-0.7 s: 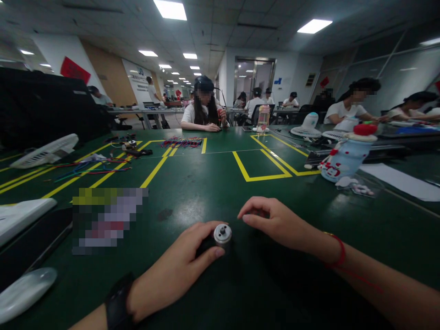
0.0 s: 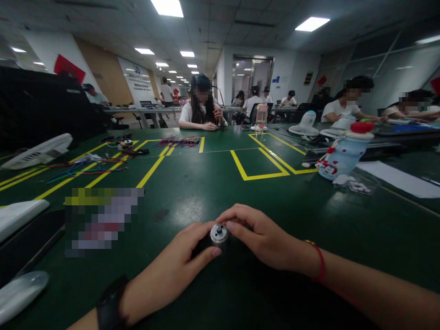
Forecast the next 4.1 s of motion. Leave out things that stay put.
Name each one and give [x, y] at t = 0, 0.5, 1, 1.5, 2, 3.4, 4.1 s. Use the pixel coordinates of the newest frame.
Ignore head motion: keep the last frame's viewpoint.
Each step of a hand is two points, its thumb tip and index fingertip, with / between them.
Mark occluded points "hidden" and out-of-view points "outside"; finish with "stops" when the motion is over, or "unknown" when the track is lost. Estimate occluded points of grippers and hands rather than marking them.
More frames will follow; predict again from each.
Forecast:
small silver cylindrical motor: [219, 237] [221, 237] [219, 237] [219, 238] [220, 237] [234, 235] [228, 239]
tiny metal pinion gear: [219, 230] [236, 229] [239, 242] [243, 243] [241, 243] [212, 236] [211, 250]
left hand: [219, 250]/[227, 226] [219, 249]/[227, 229] [218, 248]/[226, 229] [217, 248]/[224, 228] [218, 249]/[225, 226] [211, 238]/[218, 236] [208, 252]/[217, 243]
right hand: [231, 225]/[219, 225] [240, 233]/[234, 234] [246, 246]/[237, 245] [252, 222]/[253, 224] [244, 247]/[242, 240] [233, 257]/[228, 233] [261, 246]/[250, 216]

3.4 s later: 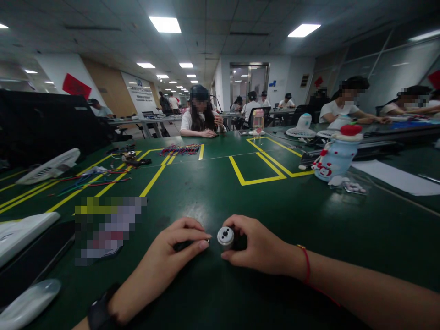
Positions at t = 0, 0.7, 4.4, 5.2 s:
tiny metal pinion gear: [208, 240] [208, 253] hidden [217, 233]
left hand: [206, 242]/[213, 239] [204, 256]/[213, 246] [200, 246]/[203, 245] [218, 234]/[220, 234]
right hand: [227, 259]/[223, 236] [252, 248]/[243, 220] unknown

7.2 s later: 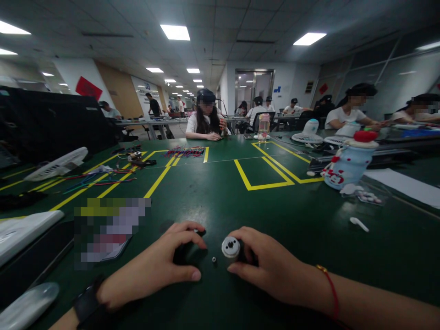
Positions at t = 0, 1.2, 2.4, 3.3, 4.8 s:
tiny metal pinion gear: [214, 259] [228, 241] hidden [213, 266] [213, 266]
left hand: [201, 273]/[206, 252] [223, 244]/[234, 241] [225, 244]/[232, 245] [212, 270]/[219, 260] [213, 239]/[224, 232]

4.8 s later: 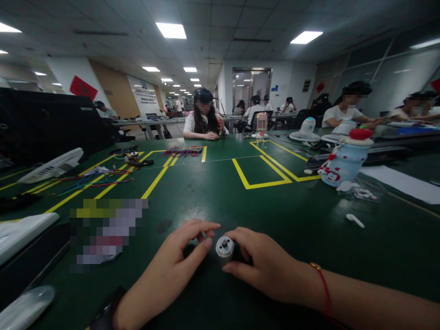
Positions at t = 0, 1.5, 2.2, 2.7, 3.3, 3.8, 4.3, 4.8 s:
tiny metal pinion gear: [224, 245] [224, 245] [212, 260] [223, 242] [226, 244] [220, 237] [210, 262] [210, 262]
left hand: [211, 239]/[221, 231] [205, 255]/[216, 251] [209, 261]/[214, 258] [218, 243]/[229, 239] [199, 248]/[207, 246] [216, 237]/[223, 238] [208, 263]/[216, 260] [190, 237]/[195, 236]

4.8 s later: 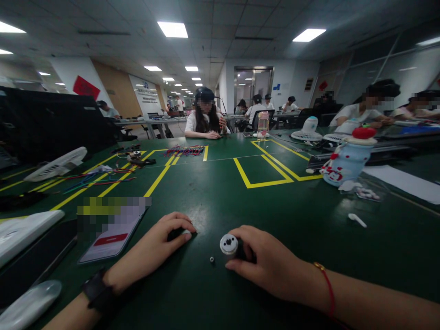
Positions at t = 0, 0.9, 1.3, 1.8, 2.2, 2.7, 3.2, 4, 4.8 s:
tiny metal pinion gear: [212, 259] [227, 238] [227, 240] [231, 242] [230, 239] [228, 238] [216, 246] [215, 255] [218, 236]
left hand: [192, 235]/[197, 234] [223, 238]/[231, 237] [219, 241]/[229, 234] [203, 239]/[208, 240] [225, 242]/[235, 236] [222, 238]/[228, 243] [212, 244]/[217, 249] [194, 240]/[200, 240] [214, 240]/[221, 236]

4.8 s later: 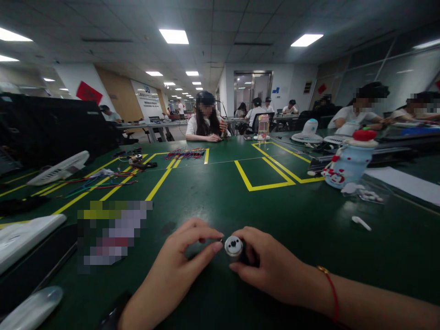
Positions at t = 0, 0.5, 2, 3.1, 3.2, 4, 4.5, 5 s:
tiny metal pinion gear: [222, 240] [231, 242] [217, 248] [219, 265] [220, 265] [233, 244] stops
left hand: [218, 244]/[225, 240] [227, 244]/[237, 241] [213, 249]/[220, 248] [211, 271]/[216, 254] [219, 266]/[223, 260] [227, 246]/[237, 239] [196, 246]/[208, 247] [217, 238]/[228, 235]

